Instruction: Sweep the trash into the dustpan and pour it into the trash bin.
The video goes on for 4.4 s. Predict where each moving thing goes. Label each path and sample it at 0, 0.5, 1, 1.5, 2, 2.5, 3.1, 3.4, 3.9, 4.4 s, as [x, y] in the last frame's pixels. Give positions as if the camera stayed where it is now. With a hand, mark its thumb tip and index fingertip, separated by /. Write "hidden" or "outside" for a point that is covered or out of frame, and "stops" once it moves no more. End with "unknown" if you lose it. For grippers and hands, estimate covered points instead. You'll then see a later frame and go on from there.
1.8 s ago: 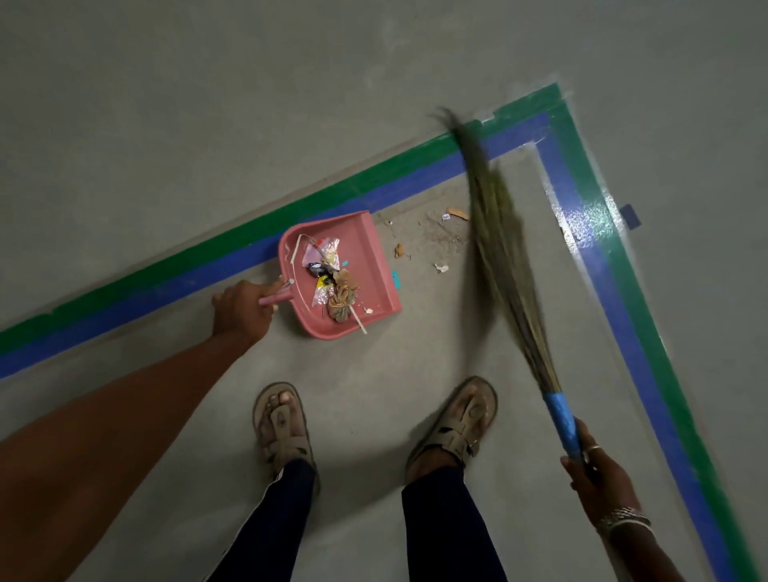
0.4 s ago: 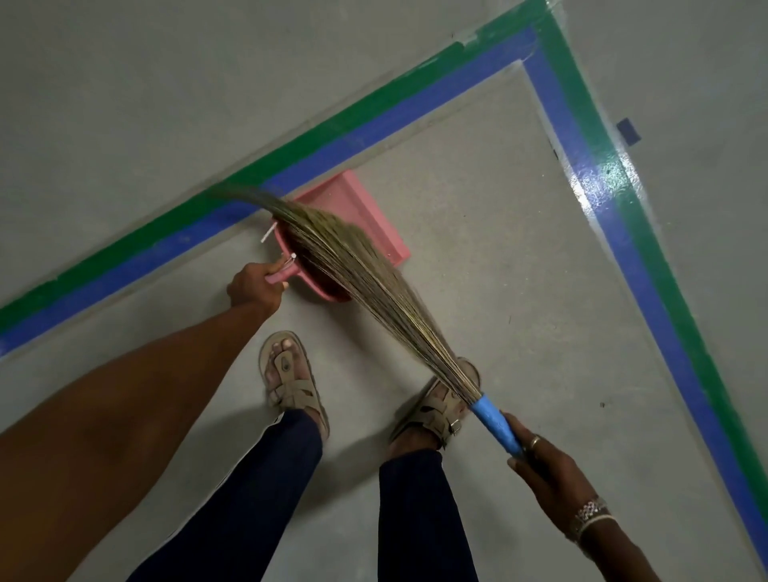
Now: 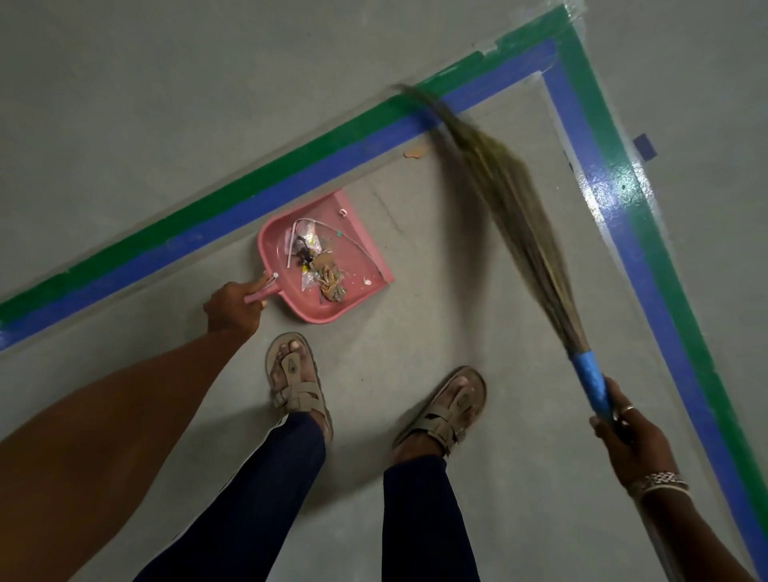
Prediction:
grass broom with blue grip: [552, 294] [417, 337] [476, 299] [490, 272] [462, 281] [378, 331] [306, 377] [224, 405] outside hidden
pink plastic dustpan: [324, 258] [313, 264] [310, 272] [206, 346] [150, 349] [186, 312] [189, 311] [71, 378] outside hidden
pile of paper and wrapper trash: [318, 262] [315, 269] [312, 284] [239, 349] [187, 344] [230, 300] [232, 301] [204, 361] [47, 488] outside
left hand: [261, 303]/[261, 279] [262, 309]/[261, 284] [252, 327]/[250, 306] [163, 425]/[157, 404] [99, 425]/[87, 402] [127, 367]/[127, 341] [168, 399]/[158, 376] [56, 498]/[61, 468] outside unknown
right hand: [590, 427]/[603, 383] [509, 456]/[503, 410] [551, 434]/[550, 385] [548, 384]/[543, 341] [508, 394]/[513, 350] [448, 423]/[434, 380] [430, 439]/[398, 398] [365, 452]/[334, 420] unknown

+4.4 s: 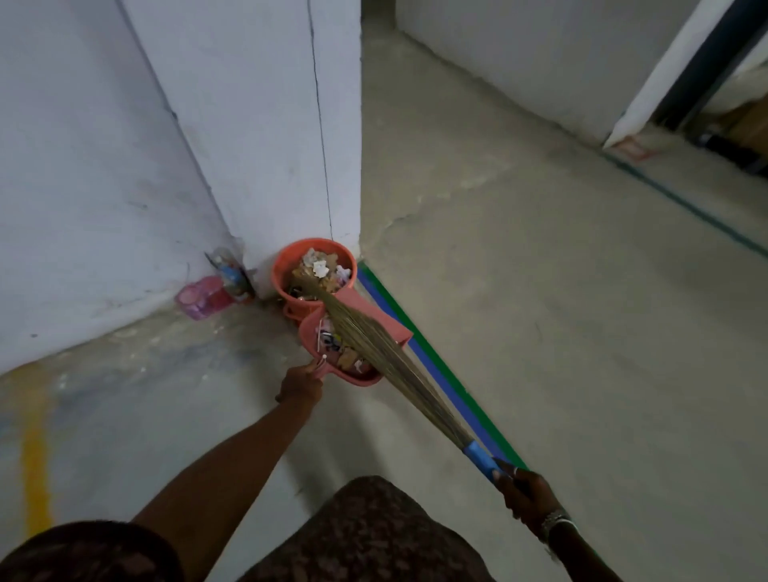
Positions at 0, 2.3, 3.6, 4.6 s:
grass broom with blue grip: [432, 408] [328, 250] [349, 248] [360, 247]
pink plastic dustpan: [353, 340] [279, 219] [281, 214] [288, 214]
pile of paper and wrapper trash: [341, 352] [327, 282] stops
left hand: [322, 380]/[319, 367] [276, 209]/[271, 205] [273, 205]/[262, 207] [280, 173]/[277, 177]
right hand: [498, 480]/[493, 467] [351, 266]/[360, 272] [367, 258]/[384, 276] [359, 241]/[359, 245]

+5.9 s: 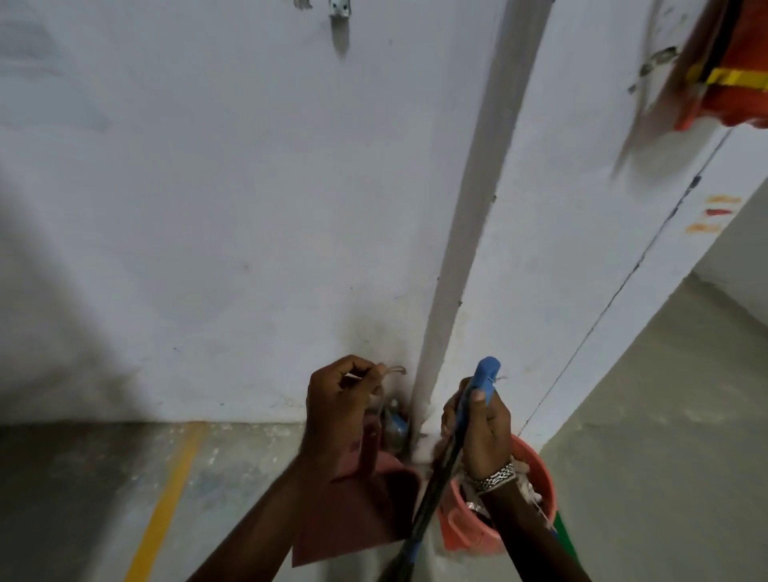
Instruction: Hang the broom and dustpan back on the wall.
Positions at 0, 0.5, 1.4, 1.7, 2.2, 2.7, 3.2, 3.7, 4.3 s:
grass broom with blue grip: [430, 504] [362, 368] [303, 230] [255, 176] [241, 113] [270, 10] outside outside outside
pink plastic dustpan: [358, 506] [321, 398] [269, 235] [215, 194] [192, 133] [244, 48] outside outside outside
left hand: [382, 368]/[380, 379] [302, 291]/[311, 300] [254, 157]/[259, 160] [220, 106]/[228, 114] outside/[211, 4] outside outside outside outside
right hand: [475, 379]/[457, 412] [383, 277]/[369, 291] [315, 162]/[309, 188] [253, 119]/[266, 145] [238, 18]/[245, 38] outside outside outside outside

